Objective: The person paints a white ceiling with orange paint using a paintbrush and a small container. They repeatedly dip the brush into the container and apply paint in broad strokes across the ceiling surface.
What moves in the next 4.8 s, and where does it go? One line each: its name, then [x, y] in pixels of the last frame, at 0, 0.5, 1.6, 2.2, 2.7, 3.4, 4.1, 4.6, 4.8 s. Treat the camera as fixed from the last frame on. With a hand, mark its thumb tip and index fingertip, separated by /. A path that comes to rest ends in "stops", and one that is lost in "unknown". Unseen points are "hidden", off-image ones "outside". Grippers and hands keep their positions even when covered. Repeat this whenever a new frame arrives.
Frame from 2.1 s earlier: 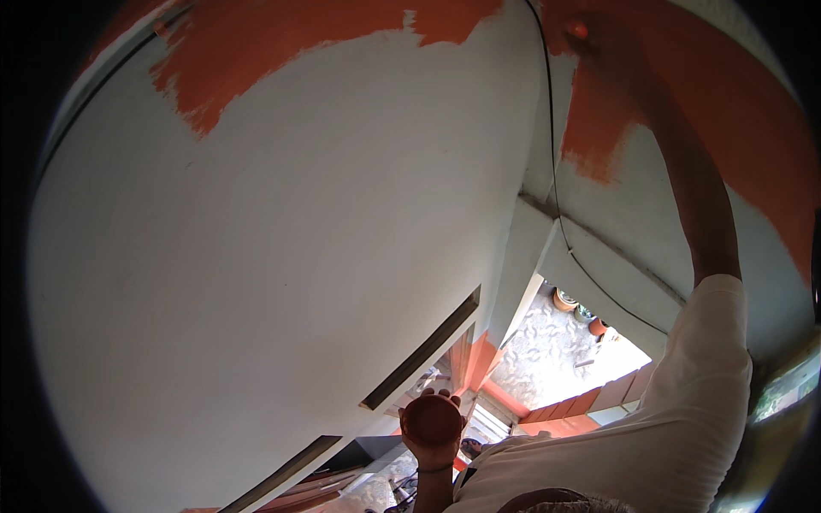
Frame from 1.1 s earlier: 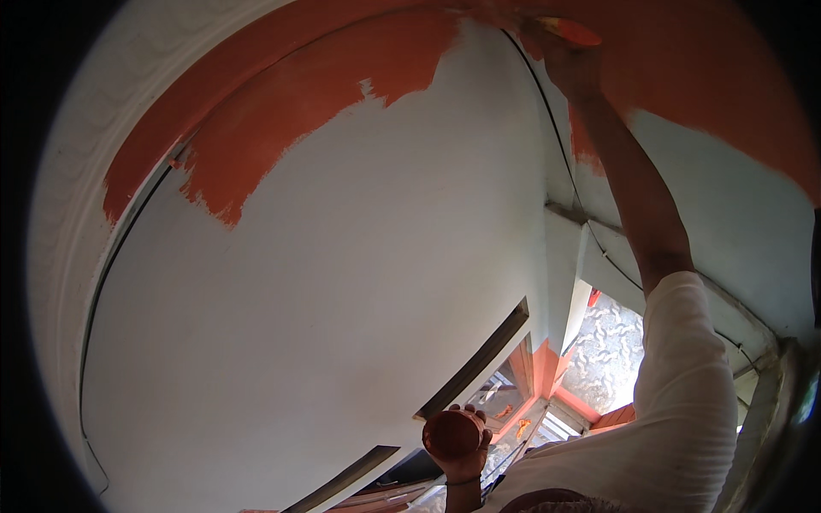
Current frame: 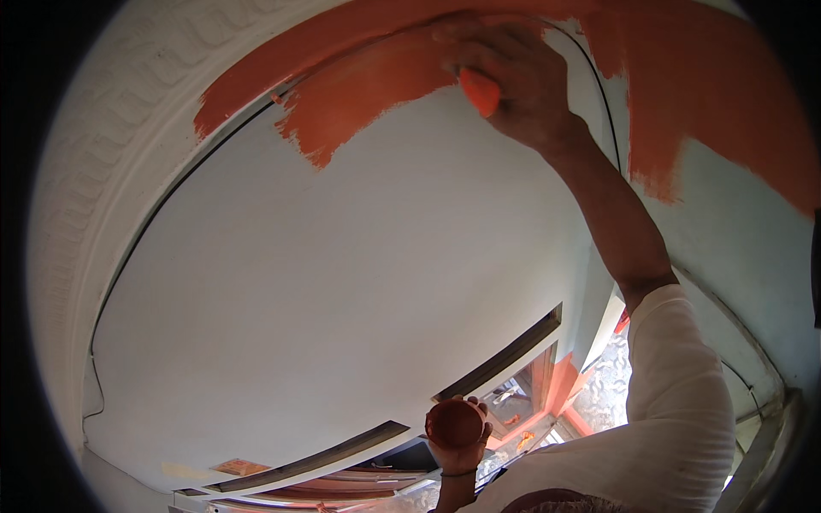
paintbrush with orange-tipped handle: [470, 74] [481, 56] [643, 61] [616, 29] [604, 41] [629, 52] [598, 41] [630, 46] [608, 60]
right hand: [469, 63]/[456, 59] [459, 70]/[459, 54] [629, 58]/[624, 45] [594, 19]/[599, 25] [582, 40]/[586, 28] [621, 48]/[619, 39] [603, 41]/[591, 31] [612, 36]/[617, 29] [595, 54]/[600, 52]

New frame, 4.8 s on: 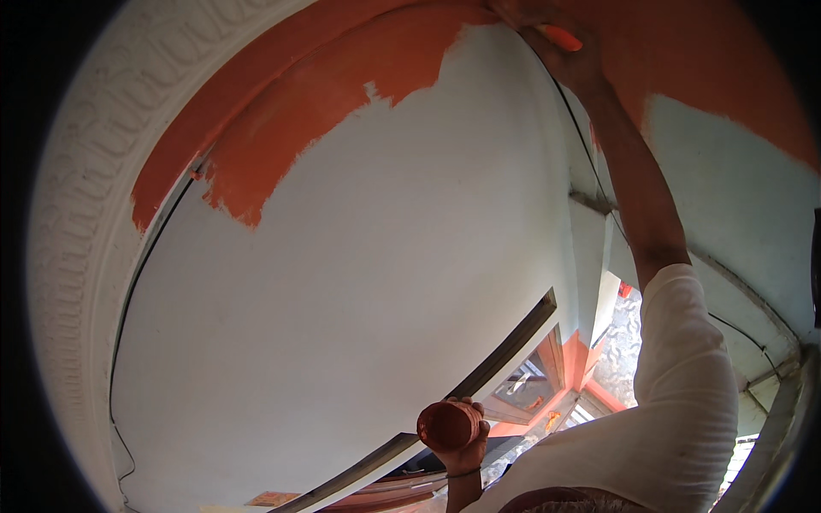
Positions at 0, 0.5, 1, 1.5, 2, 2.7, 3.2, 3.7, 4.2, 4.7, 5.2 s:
paintbrush with orange-tipped handle: [539, 27] [578, 24] [557, 26] hidden hidden [528, 65] [536, 61] [497, 50] [578, 42] [448, 126] [582, 63]
right hand: [523, 24]/[526, 20] [558, 29]/[554, 19] [538, 28]/[542, 27] outside outside [516, 60]/[515, 56] [531, 60]/[526, 52] [486, 47]/[487, 41] [559, 39]/[555, 36] [426, 125]/[429, 118] [581, 56]/[564, 46]

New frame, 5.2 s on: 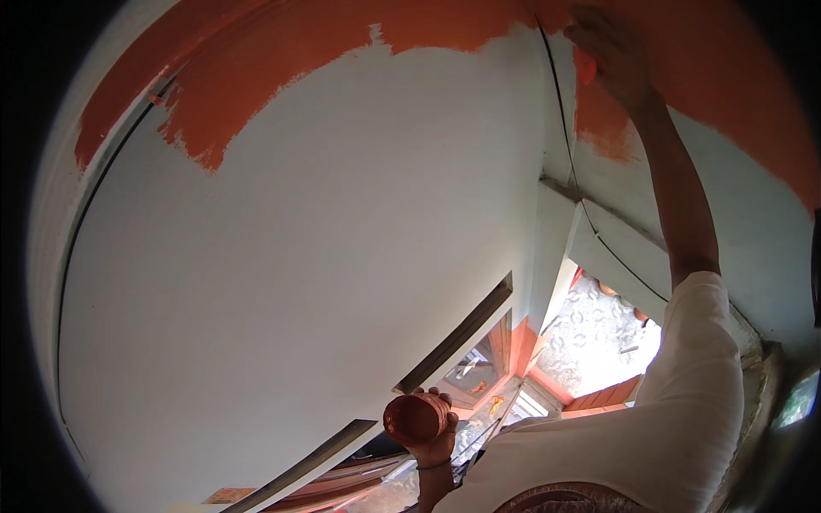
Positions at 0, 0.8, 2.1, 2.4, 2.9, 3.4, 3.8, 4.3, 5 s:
paintbrush with orange-tipped handle: [584, 54] [583, 79] [578, 92] [564, 115] [540, 153] [552, 137] [561, 125] [552, 131] [584, 142]
small round paint container: [414, 418] [426, 417] [423, 417] [426, 420] [425, 425] [431, 424] [430, 422] [437, 419] [430, 424]
left hand: [391, 414]/[418, 392] [401, 413]/[430, 390] [397, 414]/[427, 388] [402, 416]/[429, 389] [400, 423]/[427, 395] [408, 419]/[434, 391] [407, 417]/[433, 391] [412, 415]/[439, 388] [408, 420]/[434, 392]
right hand: [584, 47]/[571, 34] [573, 75]/[576, 69] [562, 90]/[565, 96] [523, 4]/[529, 6] [547, 158]/[540, 150] [550, 10]/[555, 11] [562, 145]/[556, 130] [557, 124]/[552, 114] [570, 146]/[567, 141]

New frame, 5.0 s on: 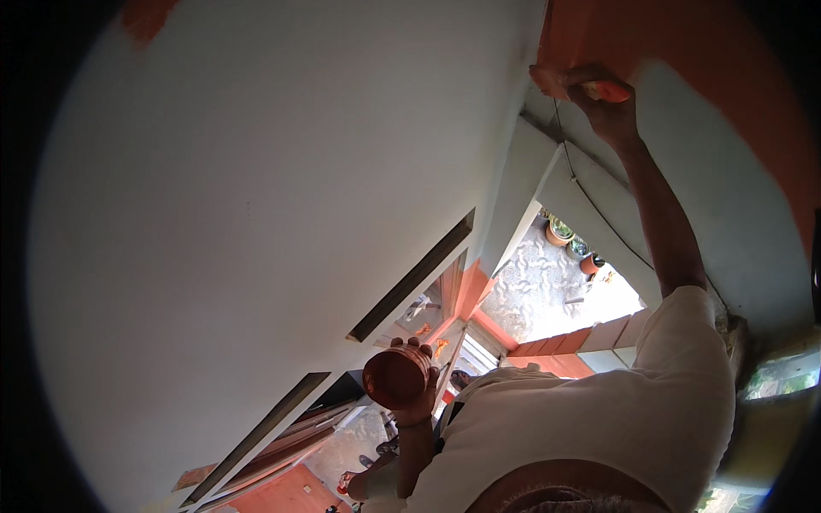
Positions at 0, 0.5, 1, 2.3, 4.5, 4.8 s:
paintbrush with orange-tipped handle: [582, 87] [557, 46] [539, 63] [548, 101] [592, 129] [586, 122]
right hand: [566, 88]/[565, 82] [555, 42]/[550, 32] [534, 78]/[534, 75] [534, 108]/[537, 103] [580, 120]/[582, 117] [576, 115]/[577, 114]

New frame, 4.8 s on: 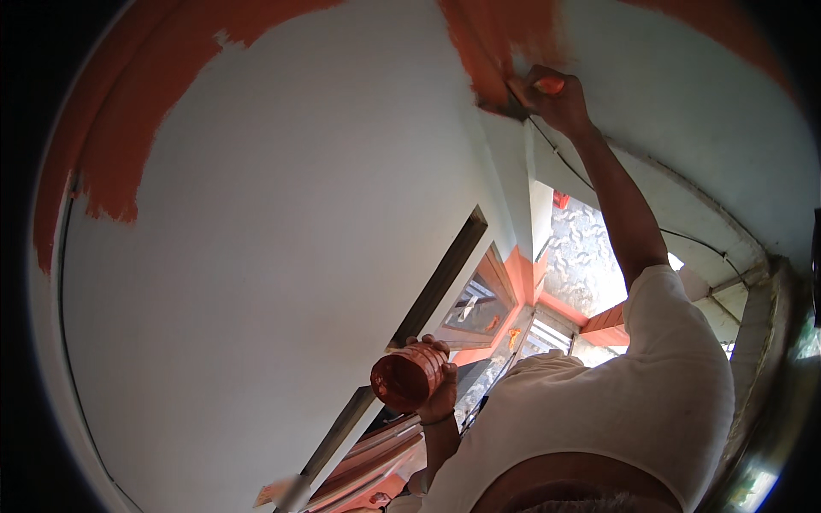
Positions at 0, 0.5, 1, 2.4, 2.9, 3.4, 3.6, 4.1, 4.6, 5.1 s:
paintbrush with orange-tipped handle: [536, 87] [535, 87] [522, 54] [443, 273] [414, 223] [215, 86] [212, 107] [335, 245] [372, 303] [307, 244]
small round paint container: [407, 377] [406, 391] [405, 385] [406, 400] [399, 411] [403, 412] [400, 416] [395, 393] [405, 384] [410, 382]
left hand: [392, 373]/[409, 338] [390, 386]/[405, 354] [390, 379]/[403, 348] [388, 402]/[401, 374] [384, 414]/[393, 384] [385, 416]/[395, 385] [382, 423]/[393, 388] [375, 402]/[388, 371] [375, 403]/[384, 372] [381, 398]/[388, 370]
right hand: [523, 85]/[525, 83] [522, 85]/[522, 80] [515, 52]/[508, 46] [439, 266]/[441, 263] [421, 213]/[417, 202] [231, 70]/[216, 51] [234, 84]/[214, 70] [354, 218]/[329, 205] [380, 290]/[361, 277] [314, 250]/[314, 229]

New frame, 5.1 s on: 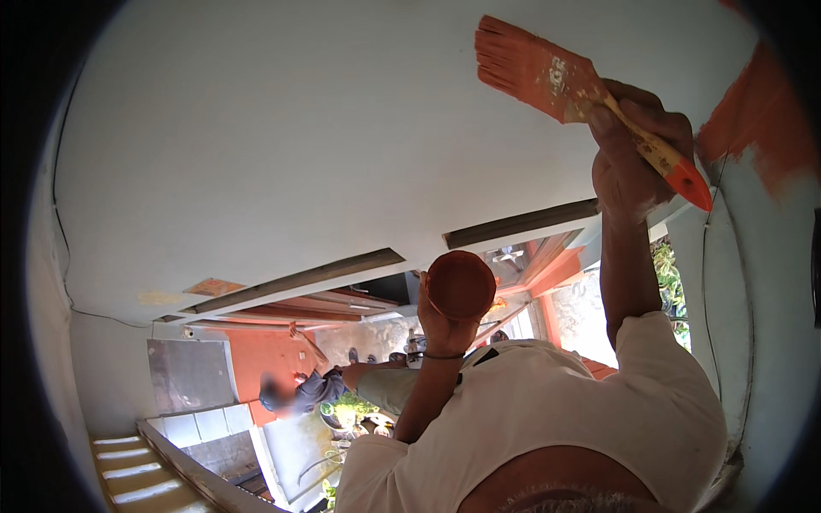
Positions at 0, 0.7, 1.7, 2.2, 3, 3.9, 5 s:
paintbrush with orange-tipped handle: [600, 103] [633, 41] [584, 13] outside [531, 65] outside [707, 0]
small round paint container: [460, 285] [436, 294] [446, 292] [450, 289] [447, 290] [442, 301] [460, 295]
left hand: [422, 277]/[450, 257] [409, 288]/[441, 269] [419, 285]/[457, 271] [425, 274]/[463, 262] [420, 278]/[459, 265] [415, 288]/[455, 274] [442, 277]/[482, 262]
right hand: [594, 112]/[633, 105] [625, 43]/[631, 43] [569, 20]/[579, 17] outside [505, 73]/[521, 75] outside unknown

